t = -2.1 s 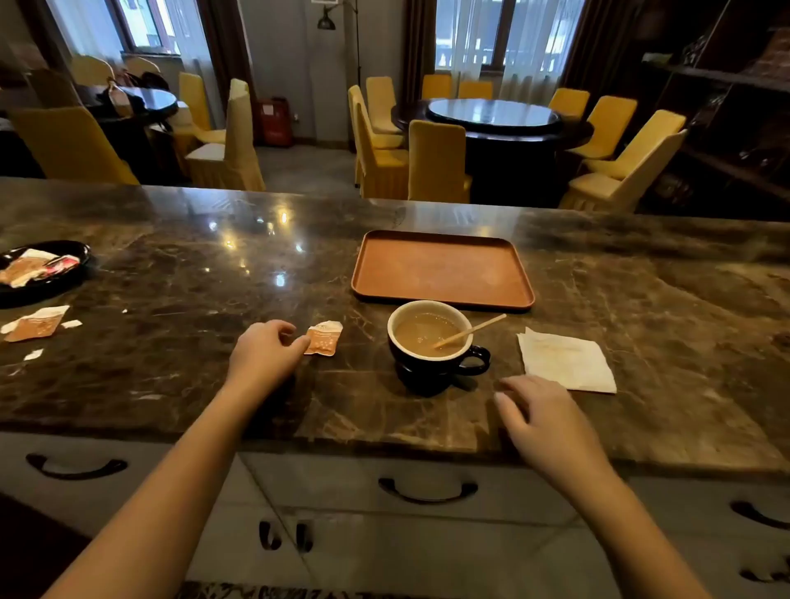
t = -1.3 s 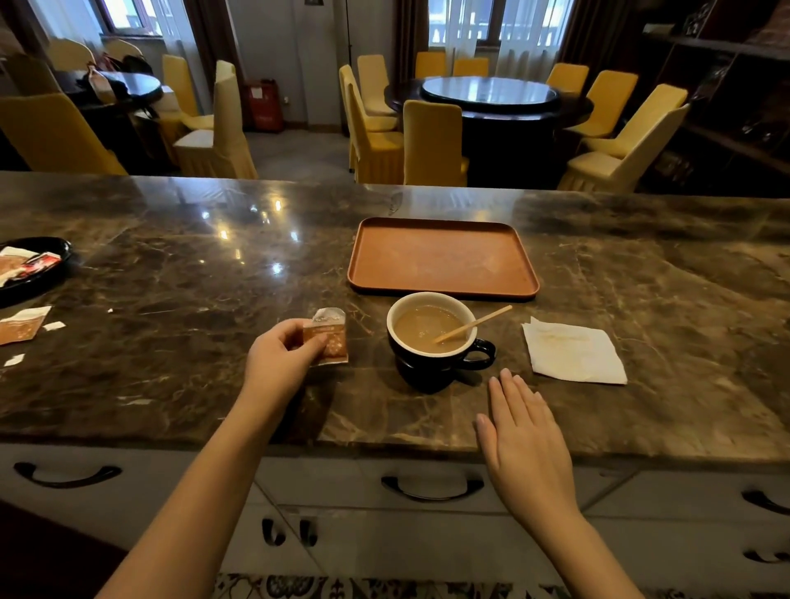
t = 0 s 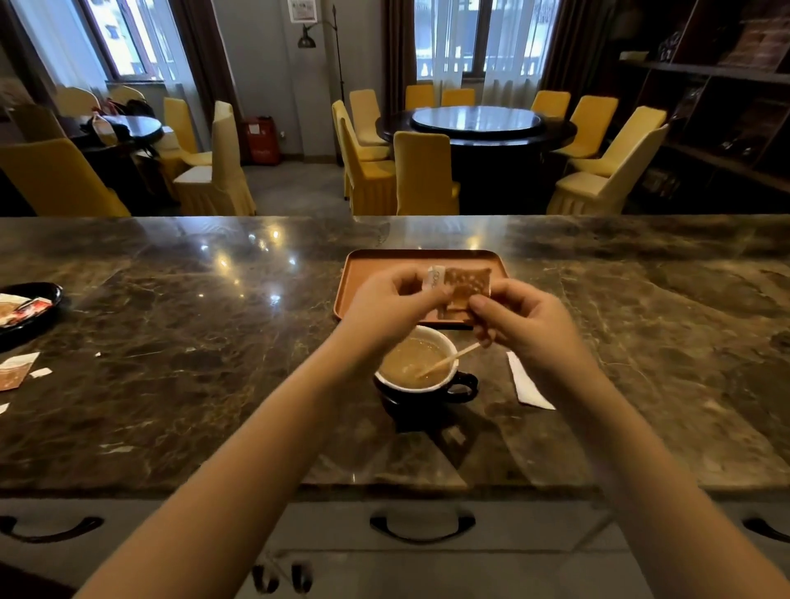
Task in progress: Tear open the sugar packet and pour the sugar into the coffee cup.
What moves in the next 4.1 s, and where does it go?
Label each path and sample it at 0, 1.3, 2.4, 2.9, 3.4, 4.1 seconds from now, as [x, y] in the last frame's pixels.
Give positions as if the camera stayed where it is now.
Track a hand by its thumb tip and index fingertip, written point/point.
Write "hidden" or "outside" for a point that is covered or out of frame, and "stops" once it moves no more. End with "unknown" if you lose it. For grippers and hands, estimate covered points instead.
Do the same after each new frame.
orange-brown sugar packet: [459, 287] [417, 304] [419, 304] [425, 303] stops
left hand: [451, 288]/[453, 288] [416, 309]/[413, 314] [418, 314]/[418, 316] [422, 315]/[414, 322] [422, 313]/[411, 324] [420, 308]/[414, 317]
right hand: [470, 300]/[459, 296] [426, 302]/[423, 302] [430, 303]/[424, 304] [426, 314]/[421, 310] [427, 313]/[421, 308] [433, 316]/[423, 307]

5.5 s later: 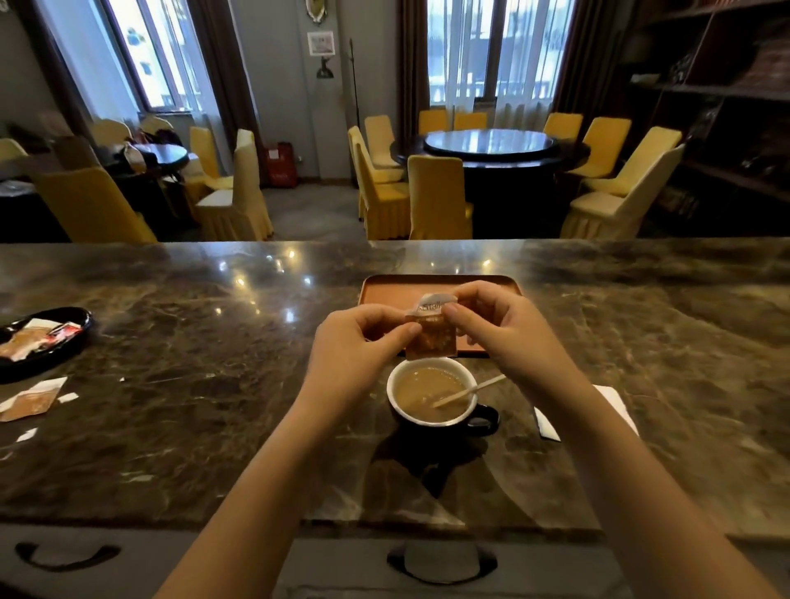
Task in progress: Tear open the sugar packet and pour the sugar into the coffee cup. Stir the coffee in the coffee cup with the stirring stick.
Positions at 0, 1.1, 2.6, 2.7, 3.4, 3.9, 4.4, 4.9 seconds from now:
orange-brown sugar packet: [431, 327] [348, 371] [318, 396] stops
wooden stirring stick: [469, 392] [469, 392] [477, 393] [484, 384] [478, 380] [475, 394] [455, 381] [492, 381]
left hand: [416, 324]/[420, 316] [349, 349]/[353, 347] [385, 433]/[370, 387] [384, 433]/[369, 386] [383, 432]/[371, 385] [385, 433]/[378, 389] stops
right hand: [441, 307]/[436, 305] [499, 331]/[508, 322] [474, 369]/[463, 387] [484, 359]/[473, 375] [476, 352]/[467, 374] [467, 370]/[458, 395] [453, 368]/[444, 380] [494, 359]/[484, 377]

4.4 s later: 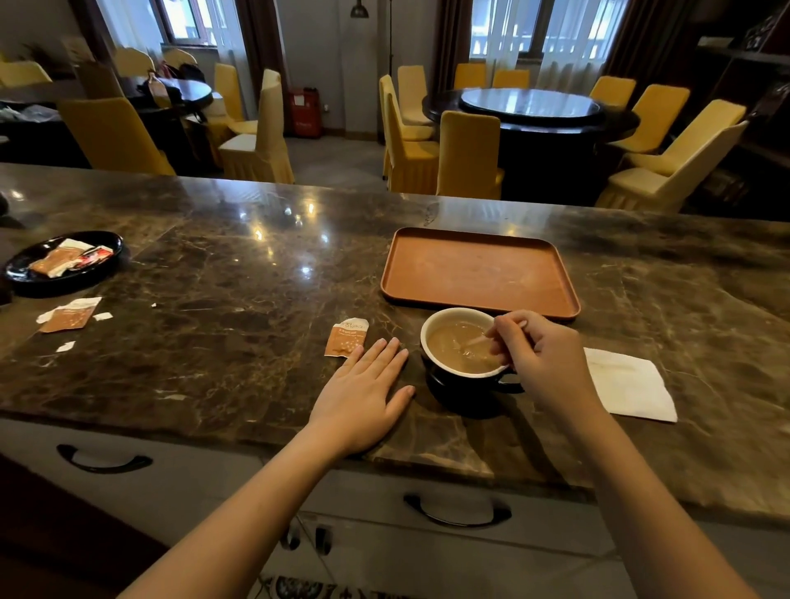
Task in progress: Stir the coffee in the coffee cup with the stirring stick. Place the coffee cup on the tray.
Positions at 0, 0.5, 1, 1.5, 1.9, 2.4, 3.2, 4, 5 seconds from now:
wooden stirring stick: [495, 333] [538, 336] [563, 322] [558, 330] [647, 345] [669, 409] [646, 411] [645, 420] [651, 424]
right hand: [497, 319]/[485, 331] [545, 312]/[531, 330] [580, 296]/[561, 313] [573, 309]/[551, 326] [698, 329]/[662, 337] [673, 420]/[671, 402] [648, 417]/[658, 432] [648, 438]/[660, 447] [519, 353]/[507, 375]

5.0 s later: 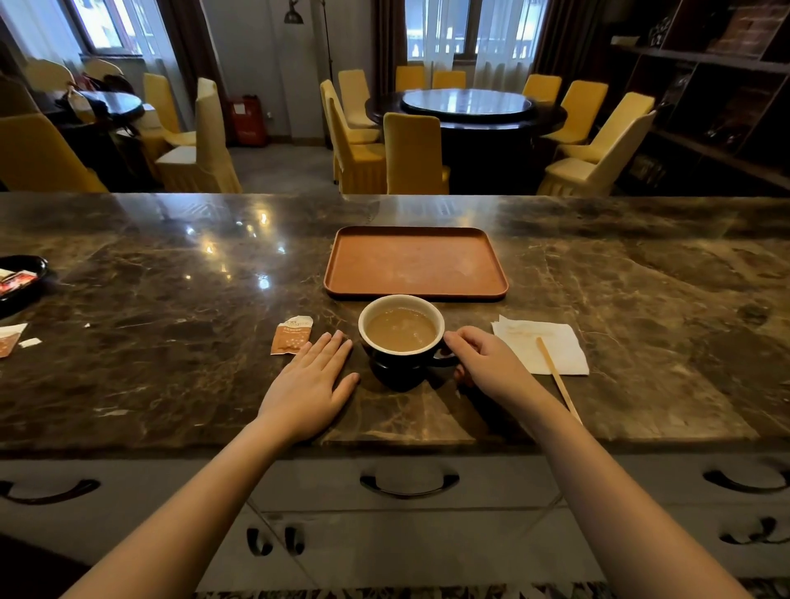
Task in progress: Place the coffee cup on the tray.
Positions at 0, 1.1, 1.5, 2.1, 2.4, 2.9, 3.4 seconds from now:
black coffee cup with white interior: [401, 340] [420, 324] [441, 282] [429, 240] [419, 238] [408, 243] [410, 244]
left hand: [357, 369]/[351, 330] [360, 360]/[352, 330] [388, 336]/[373, 305] [397, 333]/[378, 299] stops
right hand: [446, 329]/[440, 351] [470, 314]/[459, 340] [485, 276]/[476, 299] [465, 236]/[457, 256] [452, 232]/[441, 248] [438, 233]/[437, 251] [439, 237]/[438, 243]

